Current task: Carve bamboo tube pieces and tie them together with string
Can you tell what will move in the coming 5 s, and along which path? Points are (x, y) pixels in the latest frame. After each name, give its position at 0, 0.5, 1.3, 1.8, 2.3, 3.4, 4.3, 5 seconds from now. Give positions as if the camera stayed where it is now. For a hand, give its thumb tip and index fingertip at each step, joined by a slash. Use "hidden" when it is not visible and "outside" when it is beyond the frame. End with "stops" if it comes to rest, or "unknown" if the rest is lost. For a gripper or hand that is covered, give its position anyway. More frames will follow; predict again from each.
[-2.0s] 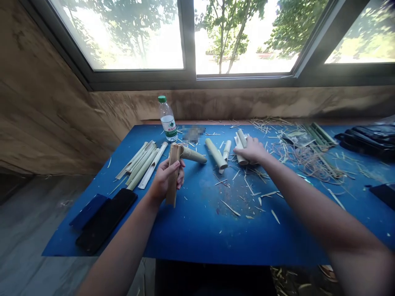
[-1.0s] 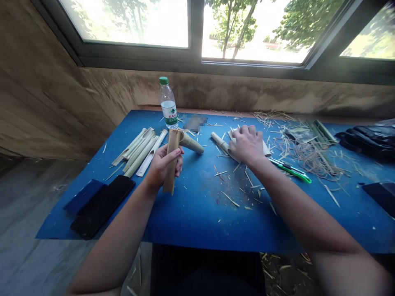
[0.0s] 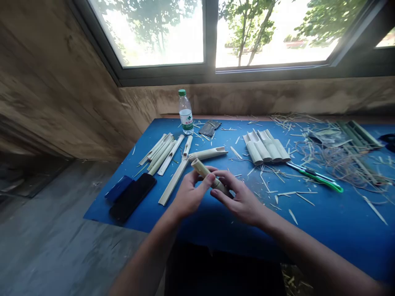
two bamboo pieces tied together: (187, 160) (187, 160) (187, 160) (187, 160) (187, 160) (187, 160) (194, 173) (213, 191)
short round bamboo tube: (210, 178) (219, 172) (219, 156) (223, 160) (216, 160) (219, 161) (181, 183) (194, 215)
short piece of string: hidden hidden (235, 173) (231, 173) (234, 155) (247, 155) (231, 160) (219, 203)
left hand: (214, 174)/(215, 170) (228, 155)/(226, 160) (235, 155)/(228, 158) (231, 163)/(227, 165) (235, 152)/(231, 155) (239, 159)/(234, 165) (199, 192)/(186, 187) (215, 218)/(208, 200)
right hand: (215, 189)/(211, 176) (233, 155)/(233, 159) (238, 159)/(238, 162) (229, 171)/(234, 176) (234, 156)/(234, 161) (247, 146)/(251, 162) (232, 159)/(231, 162) (225, 205)/(222, 204)

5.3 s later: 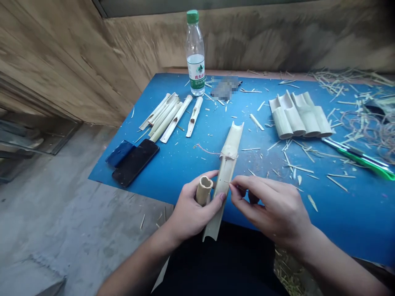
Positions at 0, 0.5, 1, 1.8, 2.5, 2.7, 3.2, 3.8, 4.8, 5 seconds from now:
two bamboo pieces tied together: (228, 164) (231, 166) (233, 165) (227, 167) (228, 169) (228, 169) (228, 172) (223, 165) (193, 145) (189, 145)
short round bamboo tube: (204, 192) (207, 195) (209, 195) (205, 198) (210, 204) (210, 201) (204, 199) (192, 193) (161, 171) (167, 167)
short piece of string: (228, 183) (226, 187) (226, 186) (224, 187) (225, 191) (228, 190) (230, 198) (221, 206) (205, 172) (206, 172)
left hand: (227, 194)/(222, 173) (228, 199)/(227, 176) (230, 199)/(230, 175) (234, 205)/(222, 179) (237, 214)/(224, 185) (239, 215)/(225, 184) (231, 207)/(225, 185) (219, 194)/(218, 176) (187, 166)/(187, 157) (188, 167)/(182, 160)
right hand: (234, 186)/(232, 189) (232, 188)/(231, 192) (232, 187)/(231, 188) (231, 193)/(228, 190) (233, 198)/(228, 192) (234, 196)/(230, 188) (247, 185)/(243, 178) (218, 187)/(217, 189) (226, 181)/(225, 186) (226, 181)/(224, 186)

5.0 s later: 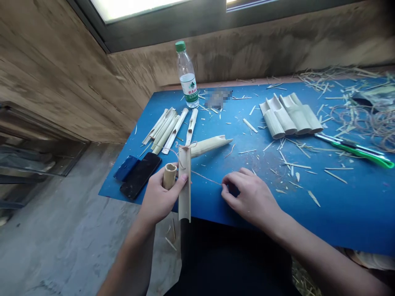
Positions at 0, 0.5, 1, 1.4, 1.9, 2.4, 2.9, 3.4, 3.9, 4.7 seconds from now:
two bamboo pieces tied together: (187, 155) (183, 165) (184, 165) (182, 165) (174, 169) (172, 170) (178, 163) stops
short round bamboo tube: (169, 177) (170, 178) (175, 185) (173, 184) (170, 209) (161, 190) (176, 178) (176, 184) (176, 183) (166, 182)
short piece of string: (205, 178) (193, 191) stops
short piece of string: (230, 152) (230, 152) (228, 152) (217, 165) (207, 176) (192, 161) (189, 172) (189, 177) (190, 177) (187, 175)
left hand: (188, 174)/(183, 169) (179, 175)/(180, 170) (180, 178)/(179, 163) (178, 180)/(179, 166) (181, 205)/(179, 208) (179, 184)/(174, 185) (186, 175)/(193, 171) (189, 182)/(192, 178) (190, 179)/(191, 179) (184, 175)/(185, 178)
right hand: (226, 185)/(225, 189) (230, 174)/(230, 171) (230, 152)/(230, 155) (226, 166)/(218, 170) (206, 179)/(205, 183) (195, 161)/(193, 158) (196, 172)/(194, 173) (195, 178)/(193, 179) (193, 179)/(194, 179) (193, 174)/(193, 181)

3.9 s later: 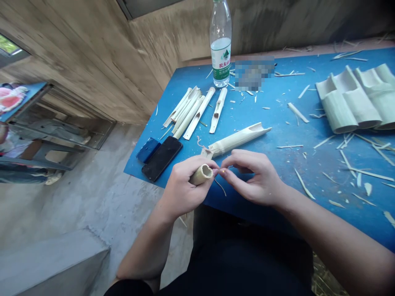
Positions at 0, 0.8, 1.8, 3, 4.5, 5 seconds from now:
short round bamboo tube: (201, 174) (190, 173) (193, 174) (201, 174) (196, 177) (199, 178)
left hand: (217, 173)/(220, 172) (212, 167)/(213, 170) (215, 171)/(215, 173) (222, 175)/(220, 169) (221, 176)/(220, 179) (216, 170)/(220, 167)

